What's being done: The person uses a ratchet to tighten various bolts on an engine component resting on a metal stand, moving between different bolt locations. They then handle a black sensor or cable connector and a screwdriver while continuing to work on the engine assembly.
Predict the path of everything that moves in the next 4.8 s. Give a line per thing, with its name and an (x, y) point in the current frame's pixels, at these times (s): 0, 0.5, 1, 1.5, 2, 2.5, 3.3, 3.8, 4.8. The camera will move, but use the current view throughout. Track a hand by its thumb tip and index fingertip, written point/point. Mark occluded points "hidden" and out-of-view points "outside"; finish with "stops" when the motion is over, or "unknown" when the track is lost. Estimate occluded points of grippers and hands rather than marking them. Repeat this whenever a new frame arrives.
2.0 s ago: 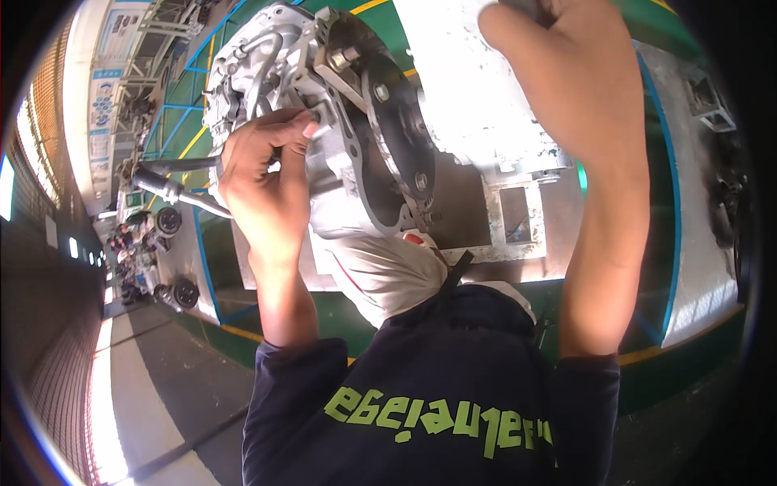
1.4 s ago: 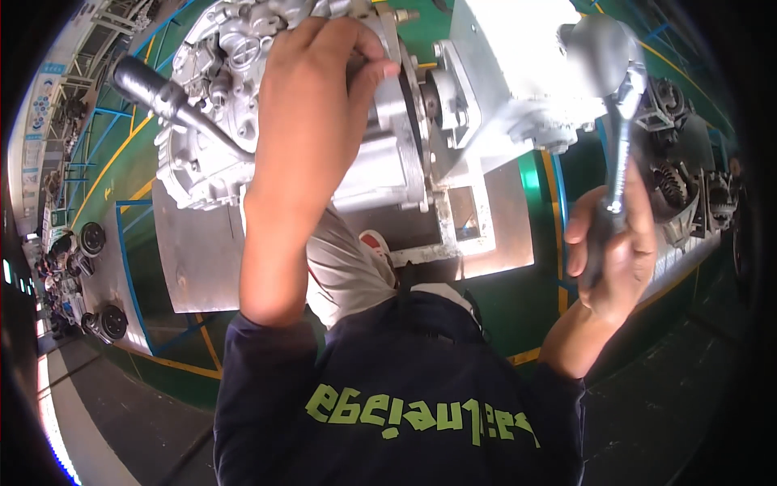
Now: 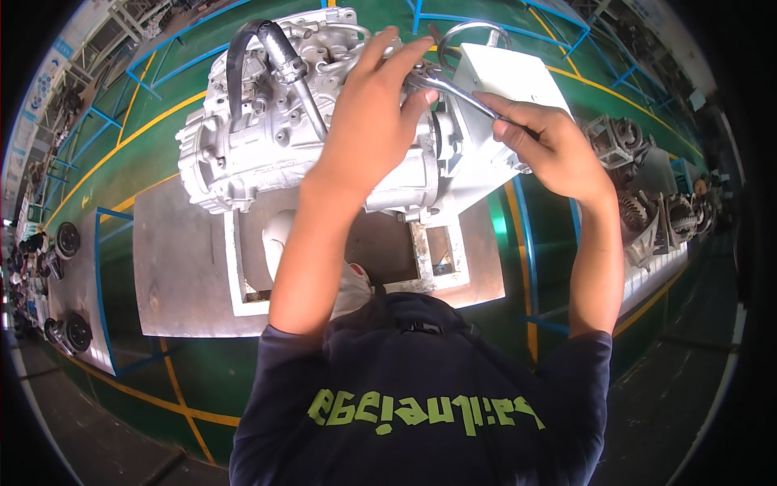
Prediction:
chrome ratchet wrench with dark grip: (476, 104) (477, 108) (464, 124) (478, 119) (428, 153) (464, 138) (455, 149) (475, 136) (459, 129)
left hand: (417, 85)/(411, 37) (434, 81)/(428, 76) (419, 101)/(428, 75) (407, 112)/(427, 72) (405, 97)/(413, 76) (418, 104)/(424, 82) (441, 97)/(435, 84) (426, 99)/(445, 60) (414, 92)/(414, 48)
right hand: (499, 130)/(480, 99) (496, 129)/(477, 102) (486, 154)/(493, 127) (538, 143)/(539, 129) (427, 233)/(456, 213) (514, 187)/(512, 200) (486, 205)/(493, 210) (527, 184)/(525, 187) (495, 168)/(507, 160)

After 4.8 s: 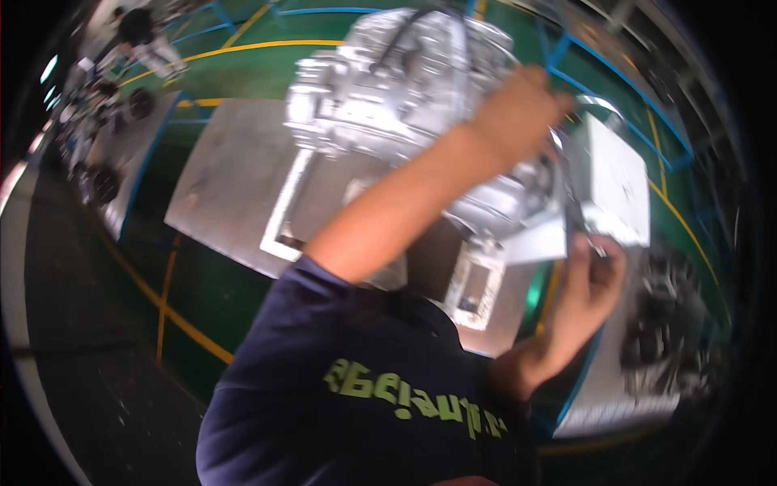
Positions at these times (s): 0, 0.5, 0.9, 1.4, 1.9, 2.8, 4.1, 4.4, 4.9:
chrome ratchet wrench with dark grip: (568, 194) (575, 194) (576, 195) (578, 192) (611, 172) (533, 97) stops
left hand: (547, 144)/(565, 108) (552, 144)/(576, 116) (554, 141)/(574, 122) (554, 147)/(576, 133) (564, 154)/(578, 124) (481, 188)/(490, 160) (491, 50)/(478, 45) stops
right hand: (580, 242)/(592, 241) (586, 242)/(596, 249) (587, 241)/(595, 249) (591, 238)/(599, 240) (618, 194)/(635, 181) (543, 124)/(549, 107) (556, 143)/(598, 134) (556, 139)/(599, 130) (559, 141)/(598, 128)

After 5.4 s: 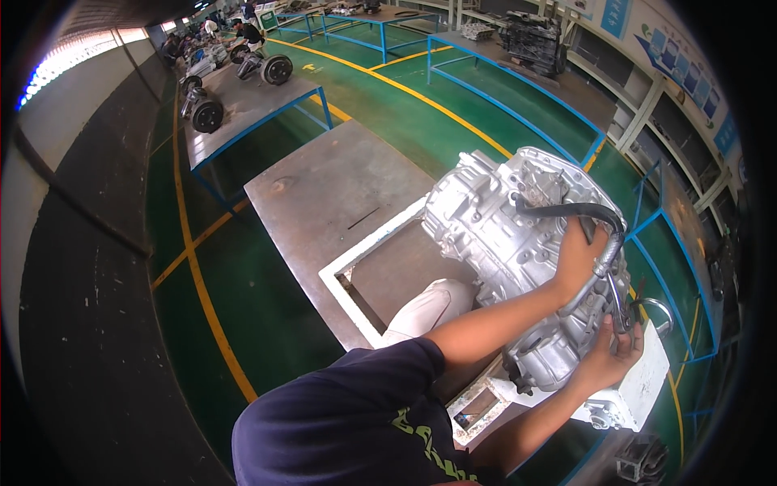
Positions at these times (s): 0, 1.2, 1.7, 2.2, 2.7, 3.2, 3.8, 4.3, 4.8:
chrome ratchet wrench with dark grip: (609, 282) (613, 281) (613, 276) (611, 278) (615, 275) (609, 272) (604, 270) stops
right hand: (611, 322)/(639, 322) (610, 322)/(633, 318) (616, 324)/(642, 322) (614, 323)/(642, 315) (611, 320)/(634, 307) stops

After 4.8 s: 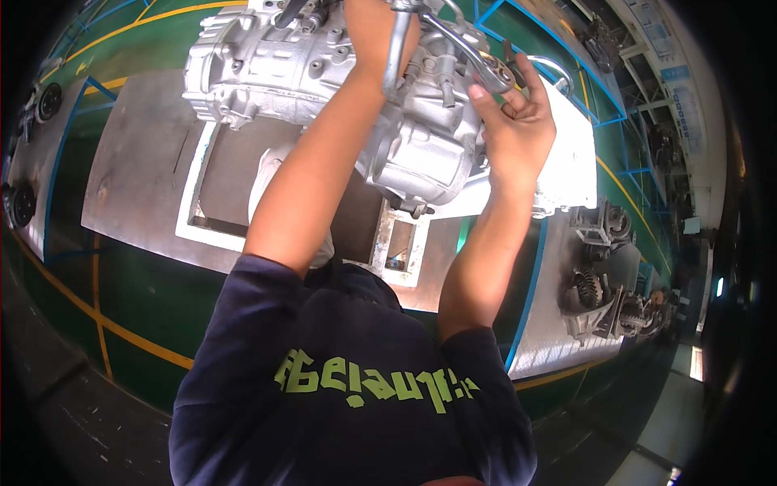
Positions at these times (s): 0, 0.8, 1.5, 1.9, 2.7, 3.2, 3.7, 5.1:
chrome ratchet wrench with dark grip: (435, 24) (435, 29) (434, 26) (442, 26) (468, 29) (456, 28) (465, 43) (452, 17)
right hand: (464, 90)/(511, 63) (461, 88)/(516, 64) (459, 90)/(506, 63) (474, 88)/(529, 68) (486, 92)/(530, 65) (481, 80)/(528, 72) (497, 99)/(508, 85) outside

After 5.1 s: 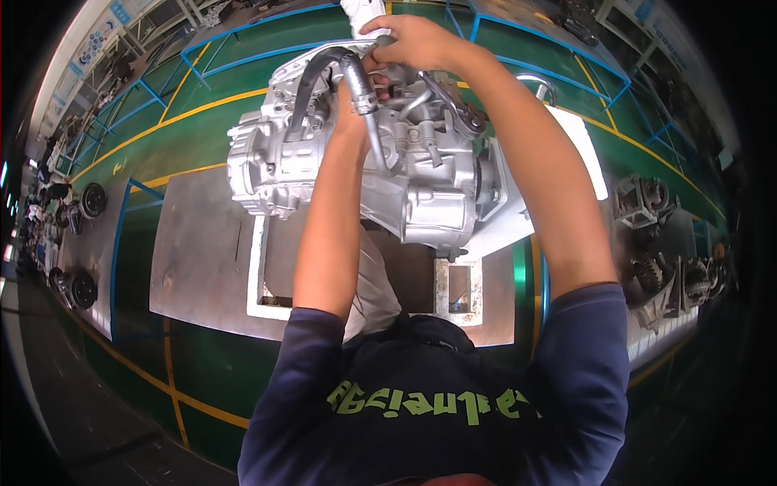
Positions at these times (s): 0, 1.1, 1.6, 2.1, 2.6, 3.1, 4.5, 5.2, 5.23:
chrome ratchet wrench with dark grip: (425, 77) (523, 111) (532, 110) (480, 85) (439, 80) (417, 89) (452, 84) (507, 105) (500, 92)
left hand: (342, 53)/(380, 52) (440, 207)/(431, 191) (441, 204)/(434, 186) (437, 212)/(432, 193) (437, 209)/(433, 188) (435, 210)/(431, 189) (435, 211)/(430, 190) (428, 213)/(423, 193) (428, 213)/(422, 194)
right hand: (377, 55)/(369, 35) (546, 84)/(545, 84) (550, 93)/(554, 85) (447, 44)/(463, 49) (387, 49)/(395, 49) (345, 67)/(352, 63) (414, 54)/(422, 45) (538, 65)/(546, 85) (511, 50)/(518, 67)

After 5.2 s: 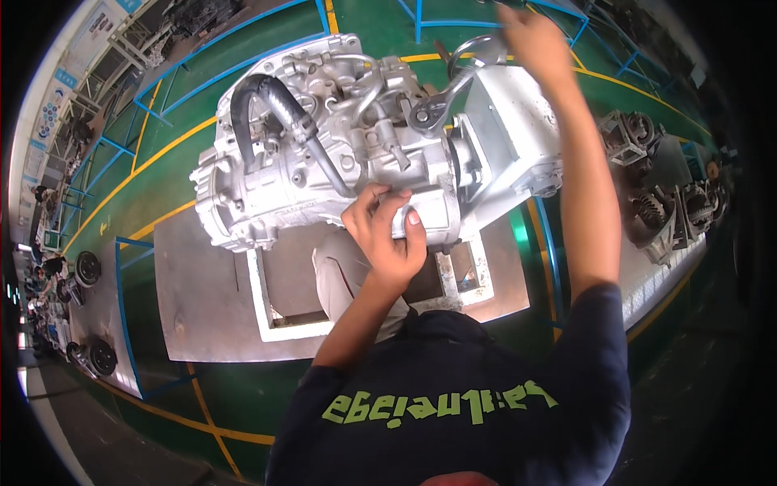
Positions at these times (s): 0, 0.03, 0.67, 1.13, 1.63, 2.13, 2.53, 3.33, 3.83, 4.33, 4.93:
chrome ratchet wrench with dark grip: (465, 75) (455, 63) (495, 66) (513, 137) (497, 149) (480, 159) (482, 159) (488, 154) (490, 162) (427, 199) (447, 200)
left hand: (407, 214)/(397, 195) (407, 214)/(396, 196) (413, 210)/(405, 191) (409, 210)/(399, 191) (409, 208)/(400, 189) (409, 208)/(398, 191) (405, 215)/(396, 195) (395, 205)/(413, 181) (428, 139)/(444, 113) (418, 138)/(446, 116) (425, 139)/(448, 114)
right hand: (489, 25)/(502, 44) (455, 16)/(468, 31) (543, 27)/(526, 25) (549, 132)/(566, 143) (523, 196)/(521, 154) (506, 208)/(502, 167) (500, 200)/(505, 157) (511, 193)/(516, 161) (509, 198)/(520, 157) (412, 289)/(415, 239) (445, 275)/(454, 233)

